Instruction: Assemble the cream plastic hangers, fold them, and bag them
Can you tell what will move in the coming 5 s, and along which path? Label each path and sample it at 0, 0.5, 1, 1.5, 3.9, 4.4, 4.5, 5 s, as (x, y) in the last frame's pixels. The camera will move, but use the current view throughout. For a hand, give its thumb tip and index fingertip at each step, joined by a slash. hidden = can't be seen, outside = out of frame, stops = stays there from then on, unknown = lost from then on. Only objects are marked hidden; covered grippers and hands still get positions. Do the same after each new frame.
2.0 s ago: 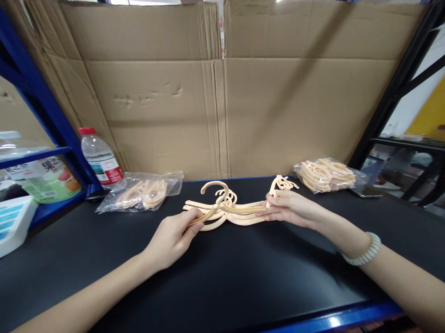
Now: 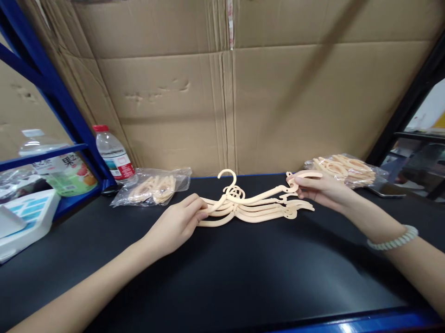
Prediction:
cream plastic hanger: (228, 195) (233, 218) (234, 220) (233, 206) (233, 199) stops
stack of cream hangers: (236, 208) (236, 208) (235, 206) (232, 197) (234, 190) stops
cream hanger end piece: (299, 179) (293, 215) (309, 218) (297, 209) (290, 196) stops
left hand: (205, 210)/(205, 217) (207, 228)/(206, 235) (215, 231)/(222, 217) (224, 218)/(222, 198) (222, 211)/(224, 201) stops
right hand: (293, 179)/(289, 181) (293, 211)/(295, 212) (259, 222)/(254, 201) (249, 216)/(248, 196) unknown

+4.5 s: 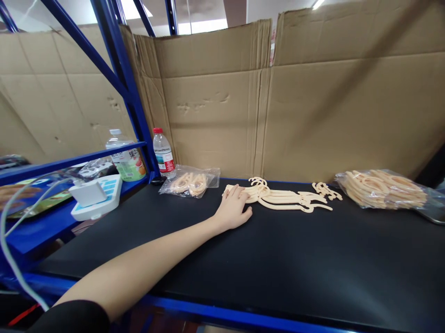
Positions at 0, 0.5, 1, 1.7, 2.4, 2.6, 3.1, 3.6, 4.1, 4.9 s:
cream plastic hanger: (259, 200) (259, 200) (259, 200) (261, 198) (264, 196) (269, 196) stops
left hand: (250, 209)/(250, 200) (250, 209)/(251, 199) (251, 208)/(252, 198) (249, 208)/(252, 201) (250, 207)/(253, 198) (245, 202)/(245, 189) (242, 198)/(243, 188) (263, 222)/(274, 220) (263, 222)/(273, 224) (277, 218)/(275, 209)

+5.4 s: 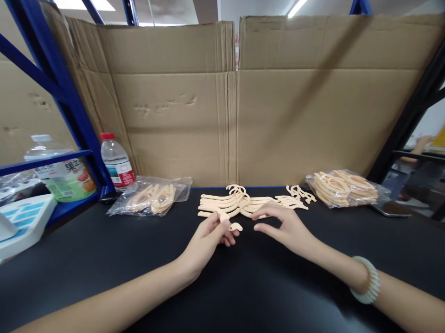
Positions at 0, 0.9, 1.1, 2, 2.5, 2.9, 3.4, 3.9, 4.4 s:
cream plastic hanger: (240, 212) (264, 184) (263, 185) (264, 194) (261, 199) (255, 195) (262, 182) (244, 213) (242, 216)
cream hanger end piece: hidden (320, 218) hidden hidden (317, 201) (319, 212) (324, 225) (308, 218) (304, 216)
cream hanger end piece: (228, 222) (193, 194) (192, 194) (202, 198) (200, 201) (194, 202) (195, 189) (177, 230) (179, 227)
left hand: (235, 220)/(230, 229) (212, 199)/(211, 199) (212, 199)/(210, 200) (214, 206)/(208, 208) (216, 214)/(207, 213) (214, 213)/(204, 211) (218, 216)/(218, 215) (246, 271)/(244, 229) (243, 261)/(241, 225)
right hand: (254, 227)/(252, 221) (274, 199)/(275, 197) (274, 200)/(270, 196) (278, 201)/(271, 198) (277, 205)/(268, 202) (274, 208)/(265, 203) (274, 201)/(268, 197) (264, 223)/(260, 226) (263, 225)/(259, 228)

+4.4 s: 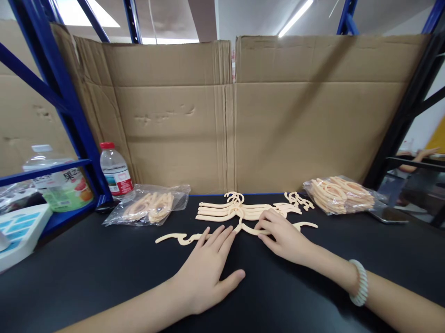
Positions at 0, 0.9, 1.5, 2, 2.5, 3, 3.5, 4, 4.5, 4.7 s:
cream plastic hanger: (241, 226) (243, 239) (245, 242) stops
cream hanger end piece: (303, 225) (317, 243) (329, 259) stops
cream hanger end piece: (177, 238) (171, 252) stops
left hand: (242, 273)/(240, 235) (256, 308)/(266, 280) (255, 312)/(274, 290) (256, 315)/(273, 291) (254, 317)/(271, 290) (254, 316)/(270, 289) (254, 312)/(273, 292) stops
right hand: (262, 234)/(258, 237) (265, 251)/(266, 251) (307, 195)/(307, 199) (303, 199)/(302, 204) (300, 201)/(298, 205) (302, 201)/(298, 203) (299, 199)/(290, 198) (295, 198)/(291, 202) (303, 201)/(291, 200) (298, 205)/(293, 208)

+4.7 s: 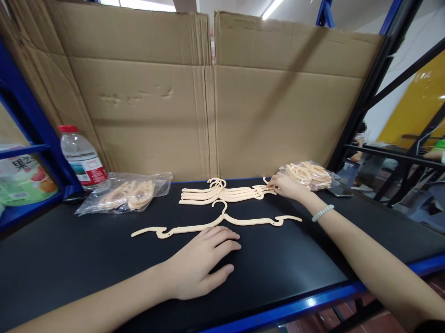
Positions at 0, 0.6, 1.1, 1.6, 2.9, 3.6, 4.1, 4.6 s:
cream plastic hanger: (219, 197) (219, 197) (219, 197) (222, 199) (231, 194) (230, 197) (222, 198) (224, 199)
cream hanger end piece: hidden (214, 206) (200, 219) (181, 201) (151, 213) stops
left hand: (230, 268)/(245, 253) (233, 232)/(234, 223) (222, 220)/(216, 228) (206, 208)/(204, 209) (170, 222)/(169, 221) (173, 217)/(171, 214) (174, 219)/(166, 221) (172, 219)/(165, 221)
right hand: (273, 186)/(269, 190) (231, 209)/(234, 206) (245, 205)/(241, 202) (245, 202)/(246, 203) stops

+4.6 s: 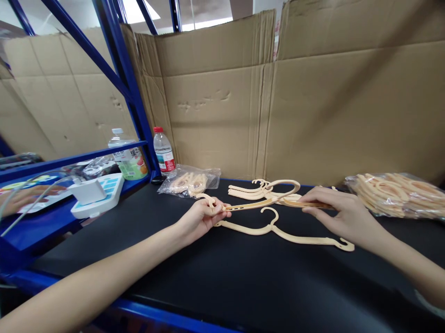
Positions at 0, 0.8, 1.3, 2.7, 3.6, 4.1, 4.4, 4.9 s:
cream plastic hanger: (277, 200) (275, 203) (269, 199) (276, 195) (282, 223) (281, 222) (281, 218) (282, 215)
cream hanger end piece: hidden hidden hidden hidden hidden (197, 220) (201, 217) (207, 218)
cream hanger end piece: (208, 199) (206, 201) (204, 200) (221, 215) (202, 210) (209, 209) (215, 207) (212, 205)
left hand: (225, 208)/(221, 209) (226, 212)/(219, 210) (222, 209)/(217, 207) (232, 217)/(235, 210) (226, 232)/(233, 230) (234, 230)/(240, 237) (235, 231)/(242, 235) (226, 226)/(239, 216)
right hand: (306, 205)/(302, 206) (303, 207)/(298, 208) (298, 210)/(295, 211) (302, 220)/(298, 218) (318, 246)/(313, 245) (306, 243)/(306, 239) (307, 237)/(307, 234) (306, 232)/(305, 229)

